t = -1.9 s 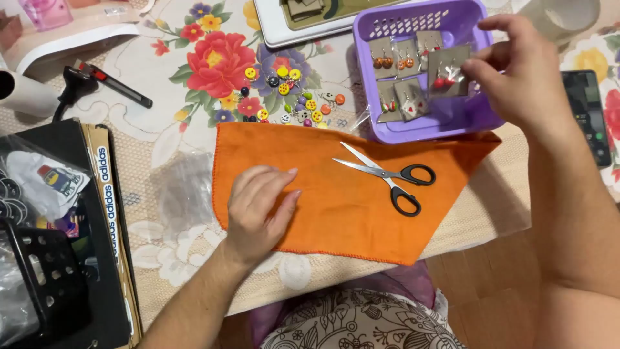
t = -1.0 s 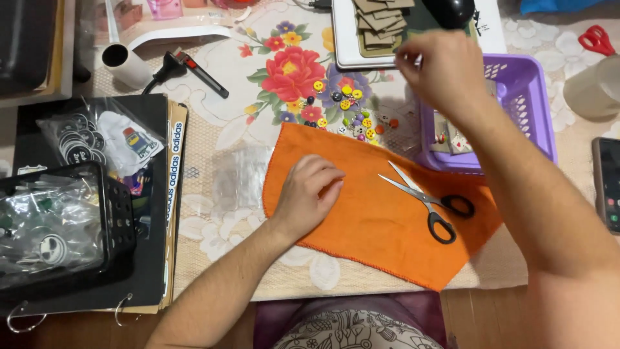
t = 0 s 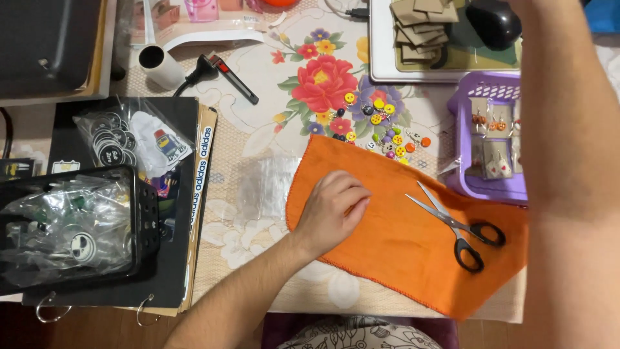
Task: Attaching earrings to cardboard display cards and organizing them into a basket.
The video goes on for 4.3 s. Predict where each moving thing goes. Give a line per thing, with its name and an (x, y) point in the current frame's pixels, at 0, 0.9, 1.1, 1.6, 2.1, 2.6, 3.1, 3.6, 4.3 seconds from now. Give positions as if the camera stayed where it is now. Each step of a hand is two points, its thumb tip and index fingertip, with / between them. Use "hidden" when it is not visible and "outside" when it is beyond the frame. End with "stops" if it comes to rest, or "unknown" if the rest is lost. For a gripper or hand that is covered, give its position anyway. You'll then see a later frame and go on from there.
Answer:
small cardboard display card: (420, 74) (417, 251) stops
orange bead earring: (410, 147) (410, 147) hidden hidden hidden (379, 168) hidden hidden hidden
orange cloth: (397, 223) (397, 223) (397, 223) (397, 223) (420, 240) stops
left hand: (366, 200)/(368, 199) (362, 194)/(366, 192) (358, 191)/(362, 186) (328, 166)/(323, 134) (359, 185)/(359, 190) (375, 210)/(373, 194) (370, 198)/(372, 185) (362, 191)/(367, 183) (366, 197)/(373, 190)

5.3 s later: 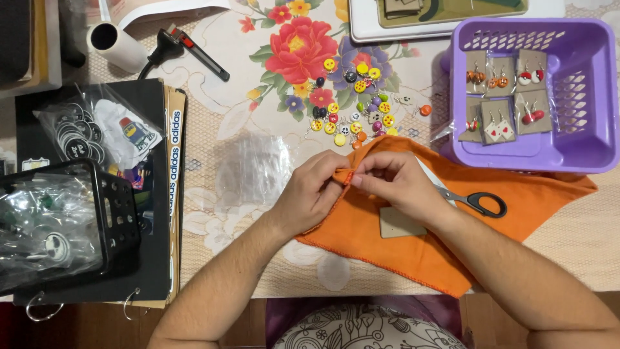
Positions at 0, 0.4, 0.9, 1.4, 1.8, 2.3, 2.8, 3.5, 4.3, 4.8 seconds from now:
small cardboard display card: (398, 223) (398, 223) (398, 223) (385, 190) (363, 191) (361, 194) (368, 178) (382, 206) (383, 216) (383, 216)
orange bead earring: (360, 140) (360, 141) (401, 176) (400, 204) (373, 191) (373, 187) (370, 181) (377, 209) (389, 206) (389, 206)
orange bead earring: (425, 110) (425, 110) (425, 110) (425, 110) (425, 110) (425, 110) (425, 110) (412, 110) (396, 110) (355, 155)
orange cloth: (412, 215) (412, 216) (395, 204) (395, 204) (395, 204) (395, 204) (395, 204) (395, 204) (395, 204) (399, 212)
left hand: (342, 172)/(354, 170) (343, 178)/(354, 176) (343, 188)/(355, 174) (374, 198)/(372, 188) (357, 187)/(358, 170) (360, 186)/(363, 170) (364, 185)/(366, 170) (385, 190)/(384, 190) (316, 123)/(305, 105) (337, 133)/(329, 142)
right hand: (353, 181)/(354, 179) (356, 180)/(358, 179) (396, 179)/(403, 177) (394, 203)/(403, 202) (375, 189)/(376, 189) (373, 185)/(374, 188) (377, 179)/(378, 181) (424, 107)/(426, 105) (412, 100)/(421, 108) (358, 160)/(356, 152)

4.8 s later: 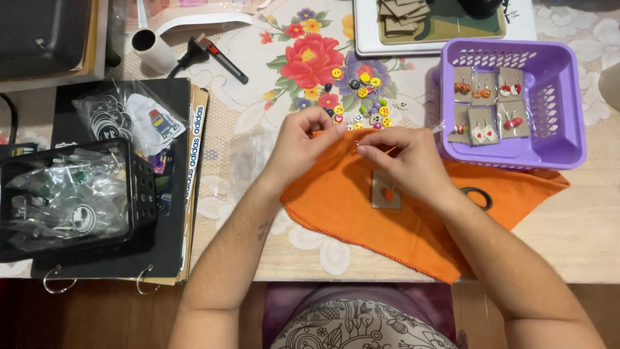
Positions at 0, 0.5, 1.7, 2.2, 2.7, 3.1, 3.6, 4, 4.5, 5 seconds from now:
orange bead earring: (359, 144) (358, 146) (359, 141) hidden hidden hidden (372, 149) (376, 150) (387, 151) (388, 165)
left hand: (344, 126)/(337, 134) (355, 153)/(363, 131) (357, 150)/(363, 144) (360, 148)/(359, 141) (352, 141)/(355, 144) (350, 147)/(355, 151) (357, 149)/(361, 138) (347, 142)/(353, 135) (369, 174)/(374, 159) (375, 190)/(373, 170)
right hand: (361, 150)/(360, 143) (364, 143)/(362, 138) (364, 142)/(364, 142) (360, 147)/(362, 149) (360, 149)/(361, 138) (362, 151)/(363, 145) (363, 148)/(367, 145) (366, 150)/(368, 146) (391, 153)/(390, 152) (388, 170)/(388, 166)

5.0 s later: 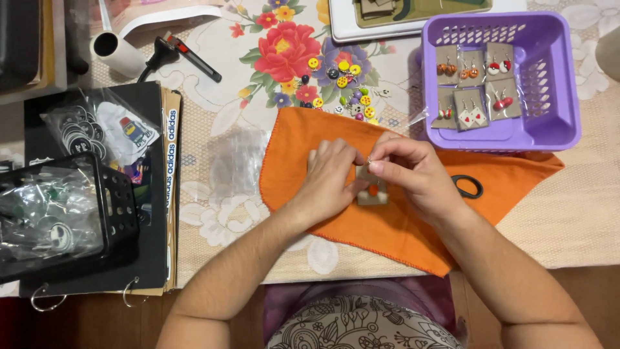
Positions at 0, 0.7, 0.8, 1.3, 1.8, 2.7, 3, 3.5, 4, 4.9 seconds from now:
small cardboard display card: (371, 186) (365, 129) (373, 127) (391, 137) (406, 131) (399, 130) (397, 124) (395, 127) (398, 140) (403, 132)
orange bead earring: (373, 190) hidden hidden hidden hidden hidden (393, 135) (395, 140) hidden hidden
orange bead earring: (370, 163) (381, 158) (379, 159) (381, 152) (384, 147) (380, 152) (380, 153) (388, 149) hidden hidden
left hand: (363, 186)/(359, 166) (338, 136)/(352, 134) (343, 133)/(357, 130) (364, 131)/(368, 122) (379, 138)/(385, 129) (375, 134)/(382, 126) (367, 128)/(373, 118) (365, 127)/(373, 119) (379, 140)/(386, 133) (384, 140)/(389, 131)
right hand: (369, 168)/(370, 164) (389, 156)/(389, 153) (388, 158)/(388, 153) (384, 153)/(389, 147) (386, 149)/(393, 145) (380, 152)/(388, 146) (381, 150)/(387, 146) (392, 152)/(398, 150) (387, 150)/(394, 145) (387, 150)/(390, 147)

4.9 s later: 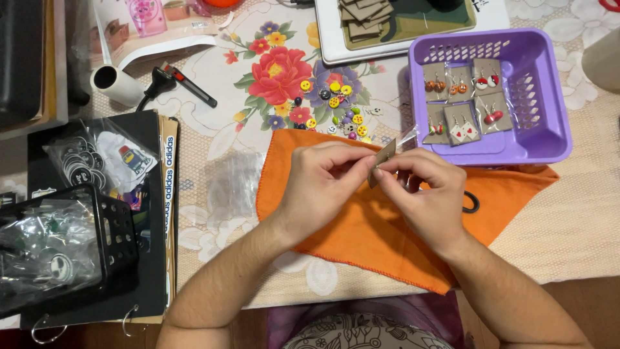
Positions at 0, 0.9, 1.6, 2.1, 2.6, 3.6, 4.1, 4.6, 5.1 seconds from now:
small cardboard display card: (382, 160) (361, 162) (345, 168) (363, 167) (395, 137) (383, 147) (501, 79) (471, 117) (440, 132)
orange bead earring: hidden (365, 172) (351, 175) (367, 173) (404, 148) (389, 156) (520, 108) (470, 141) (451, 148)
orange bead earring: hidden (346, 173) (338, 173) (352, 170) (385, 142) (363, 160) (485, 109) (436, 142) (423, 148)
small clear plastic bag: hidden hidden (242, 179) (241, 168) (234, 131) (377, 97) (401, 138) (420, 167) (412, 173)
left hand: (373, 159)/(378, 151) (349, 137)/(359, 134) (245, 150)/(249, 128) (240, 150)/(237, 142) (225, 114)/(225, 119) (362, 119)/(367, 63) (388, 140)/(387, 145) (394, 164)/(384, 164) (389, 172)/(395, 158)
right hand: (378, 168)/(381, 165) (385, 165)/(384, 153) (361, 159)/(362, 153) (382, 161)/(386, 160) (421, 131)/(425, 129) (406, 133)/(412, 128) (581, 69)/(565, 72) (558, 114)/(545, 93) (513, 117)/(516, 98)

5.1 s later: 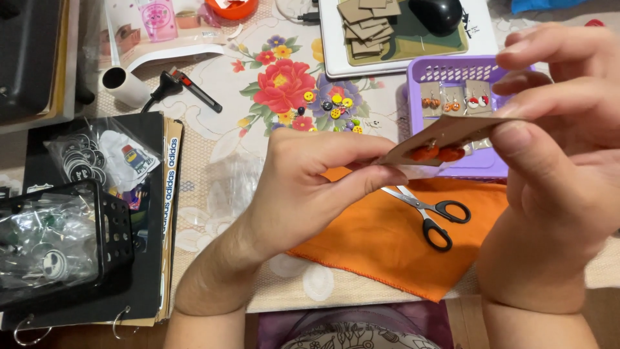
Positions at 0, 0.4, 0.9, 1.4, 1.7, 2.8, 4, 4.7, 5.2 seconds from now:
small cardboard display card: (441, 139) (412, 128) (376, 140) (358, 185) (357, 183) (359, 192) (359, 190) (356, 184) (362, 185)
orange bead earring: (450, 153) (418, 145) (386, 156) (364, 190) hidden hidden hidden hidden hidden
orange bead earring: (424, 153) (396, 143) (371, 153) (352, 192) hidden hidden hidden hidden hidden
small clear plastic bag: (418, 170) (404, 146) (359, 159) (355, 202) (355, 187) (357, 192) (357, 190) (356, 184) (362, 184)
left hand: (395, 171)/(400, 159) (386, 140)/(390, 126) (346, 128)/(351, 151) (344, 179)/(368, 184) (341, 197)/(353, 163) (342, 203)/(357, 167) (339, 197)/(352, 166) (342, 188)/(362, 161) (361, 189)/(368, 167)
right hand: (506, 127)/(507, 111) (446, 108)/(457, 100) (397, 125)/(398, 132) (366, 172)/(366, 167) (375, 180)/(372, 174) (377, 191)/(377, 185) (376, 194)/(377, 193) (365, 190)/(366, 165) (382, 165)/(387, 161)

